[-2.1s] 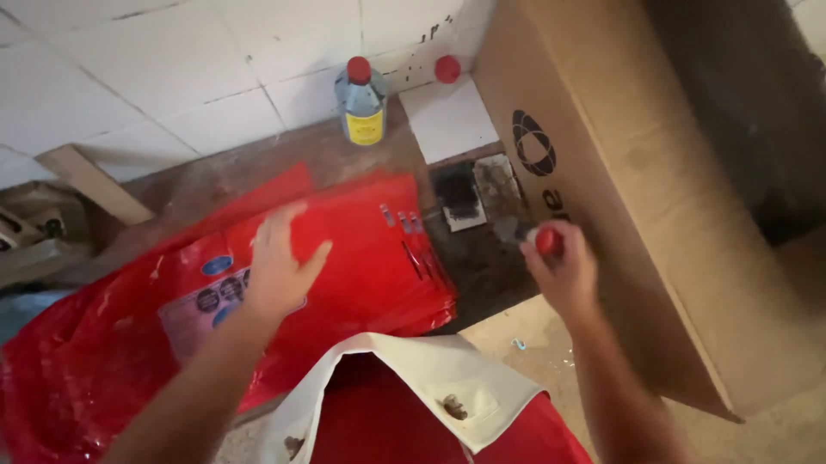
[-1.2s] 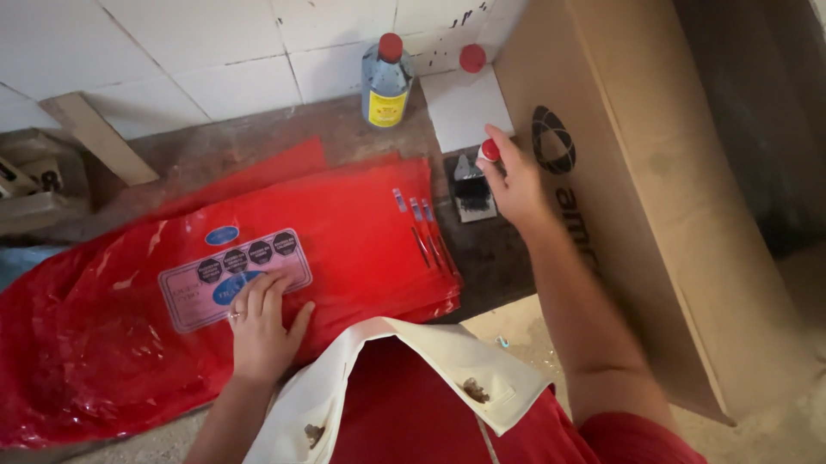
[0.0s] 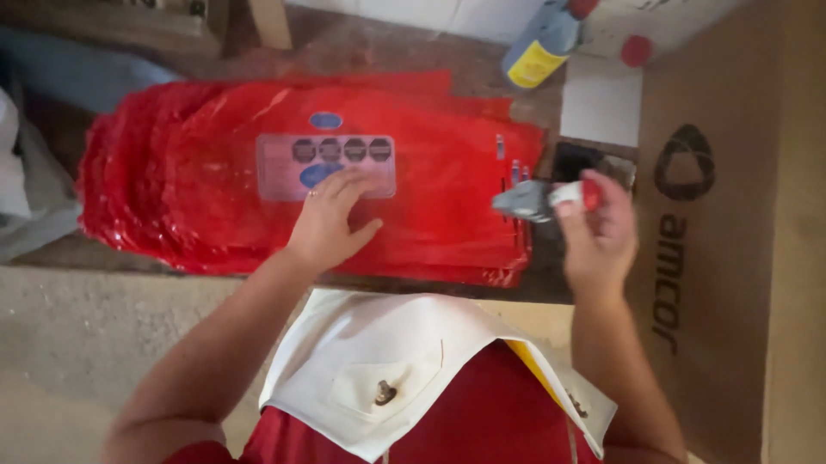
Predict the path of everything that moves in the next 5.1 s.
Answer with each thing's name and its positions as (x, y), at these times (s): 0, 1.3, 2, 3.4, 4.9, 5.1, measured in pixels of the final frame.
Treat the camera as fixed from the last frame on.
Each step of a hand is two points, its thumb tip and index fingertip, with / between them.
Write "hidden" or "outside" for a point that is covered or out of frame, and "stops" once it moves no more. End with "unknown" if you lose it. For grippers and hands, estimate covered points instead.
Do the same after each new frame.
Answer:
date stamp with red knob: (547, 198) (399, 243) (434, 186) (642, 165) (398, 235) (382, 223)
stack of red plastic bags: (316, 178) (298, 174) (305, 171) (312, 174) (303, 169) (301, 170)
left hand: (378, 224)/(374, 187) (335, 209)/(335, 203) (325, 212)/(336, 209) (313, 225)/(341, 218) (331, 206)/(328, 197) (329, 204)/(325, 194)
right hand: (564, 203)/(589, 177) (404, 252)/(429, 222) (440, 187)/(463, 153) (658, 173)/(694, 158) (398, 243)/(418, 216) (382, 232)/(400, 204)

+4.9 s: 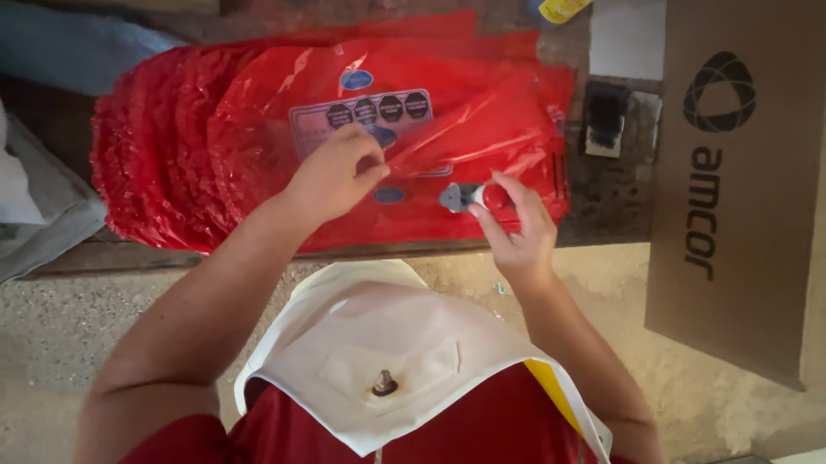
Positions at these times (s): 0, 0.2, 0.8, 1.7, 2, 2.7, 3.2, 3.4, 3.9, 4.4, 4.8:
date stamp with red knob: (472, 197) (457, 187) (470, 157) (543, 178) (485, 215) (480, 180) (548, 206) (530, 224) (458, 197) (524, 220) (453, 191)
left hand: (386, 174)/(380, 165) (383, 173)/(377, 163) (373, 165)/(364, 156) (406, 212)/(400, 202) (407, 187)/(405, 181) (396, 195)/(399, 196) (401, 219)/(402, 198) (408, 206)/(403, 194) (406, 221)/(410, 204) (407, 202)/(403, 193) (410, 218)/(410, 206)
right hand: (471, 206)/(495, 176) (455, 196)/(477, 165) (499, 144)/(494, 128) (583, 178)/(588, 158) (496, 222)/(519, 185) (488, 188)/(514, 153) (568, 215)/(598, 189) (543, 231)/(578, 205) (457, 205)/(477, 173) (534, 227)/(563, 195) (450, 198)/(469, 168)

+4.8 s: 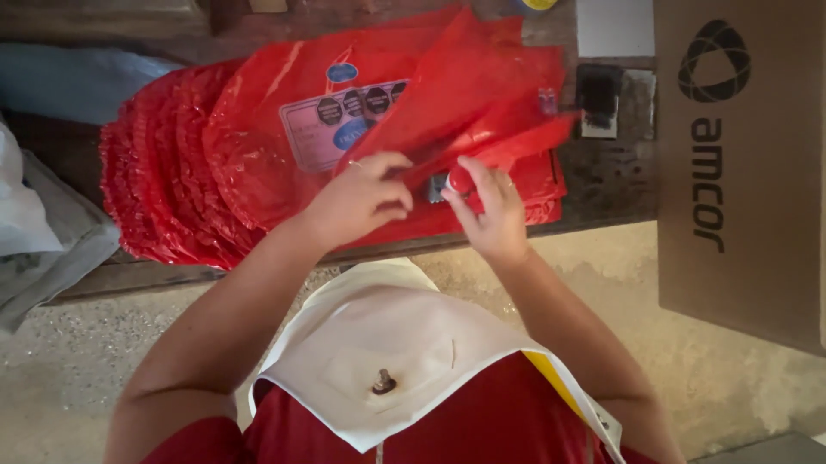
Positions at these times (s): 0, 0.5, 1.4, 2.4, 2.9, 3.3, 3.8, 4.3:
date stamp with red knob: (449, 184) (492, 200) (462, 197) (442, 190) (516, 178) (441, 184) (655, 122) (655, 70)
stack of red plastic bags: (336, 137) (337, 135) (336, 136) (336, 135) (334, 138) (332, 139) (337, 140) (351, 143)
left hand: (410, 215)/(409, 204) (398, 193)/(395, 186) (393, 190)/(390, 183) (395, 192)/(398, 180) (395, 199)/(392, 191) (388, 191)/(396, 186) (396, 198)/(401, 187) (392, 193)/(389, 174)
right hand: (447, 192)/(463, 161) (501, 207)/(520, 171) (461, 205)/(481, 169) (437, 198)/(454, 168) (532, 180)/(553, 145) (437, 186)/(453, 157) (676, 127)/(715, 107) (658, 72)/(684, 42)

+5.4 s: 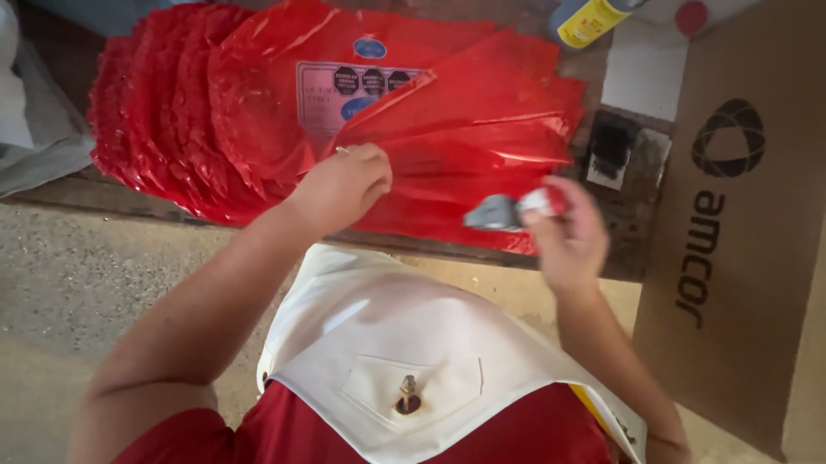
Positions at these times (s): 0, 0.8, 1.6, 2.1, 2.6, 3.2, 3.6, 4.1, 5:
date stamp with red knob: (515, 209) (491, 184) (503, 158) (455, 194) (507, 165) (440, 180) (500, 188) (456, 160) (649, 128)
left hand: (389, 190)/(384, 184) (384, 177)/(391, 160) (388, 218)/(393, 201) (397, 176)/(396, 169) (388, 202)/(385, 195) (382, 213)/(391, 194) (385, 190)/(379, 181) (380, 193)/(384, 165) (386, 191)/(380, 154)
right hand: (526, 212)/(551, 180) (501, 185)/(528, 155) (544, 146)/(542, 125) (454, 203)/(475, 170) (517, 168)/(547, 134) (434, 184)/(454, 150) (511, 190)/(541, 153) (463, 159)/(485, 124) (656, 132)/(685, 109)

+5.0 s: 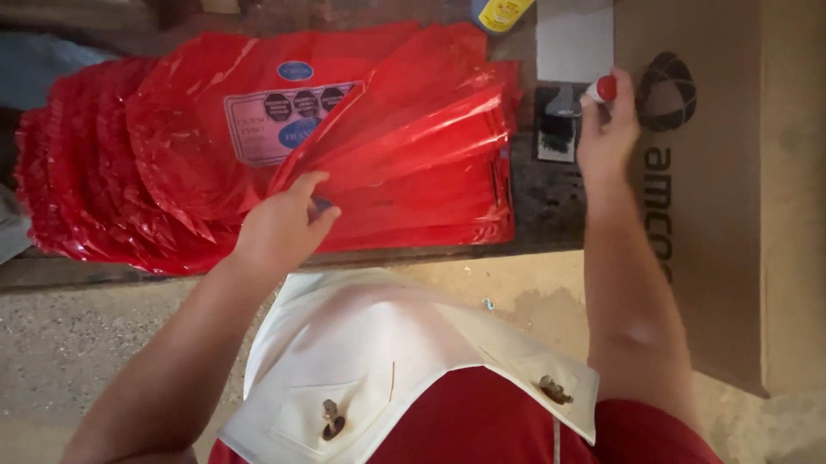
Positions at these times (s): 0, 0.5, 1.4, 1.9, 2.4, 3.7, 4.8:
date stamp with red knob: (581, 97) (593, 87) (375, 190) (448, 182) (376, 206) (401, 167) (368, 207)
left hand: (333, 210)/(323, 174) (333, 222)/(332, 214) (324, 185)/(319, 170) (340, 225)/(338, 216) (332, 193)/(326, 188) (333, 222)/(329, 209) (323, 189)/(316, 183)
right hand: (588, 99)/(610, 72) (605, 87)/(640, 62) (374, 196)/(384, 162) (457, 183)/(480, 145) (377, 218)/(387, 185) (407, 170)/(424, 126) (371, 216)/(381, 181)

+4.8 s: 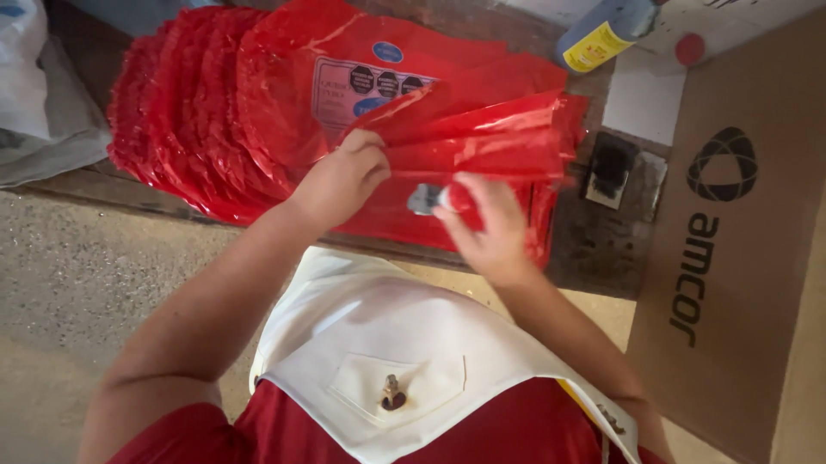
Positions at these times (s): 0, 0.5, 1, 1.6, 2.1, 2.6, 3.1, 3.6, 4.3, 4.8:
date stamp with red knob: (439, 198) (488, 160) (430, 184) (443, 192) (485, 153) (660, 149) (656, 142) (539, 180) (444, 174) (460, 207)
left hand: (388, 173)/(383, 167) (379, 202)/(378, 191) (384, 208)/(386, 196) (382, 172)/(377, 166) (378, 218)/(382, 196) (381, 200)/(377, 199) (381, 177)/(370, 180) (378, 157)/(370, 152) (378, 219)/(380, 201) (389, 183)/(385, 176)
right hand: (438, 208)/(459, 177) (494, 163)/(526, 128) (424, 191)/(442, 165) (443, 202)/(462, 167) (491, 156)/(520, 120) (667, 152)/(705, 126) (662, 145)/(696, 121) (555, 174)/(579, 142) (445, 181)/(463, 145) (459, 214)/(484, 177)

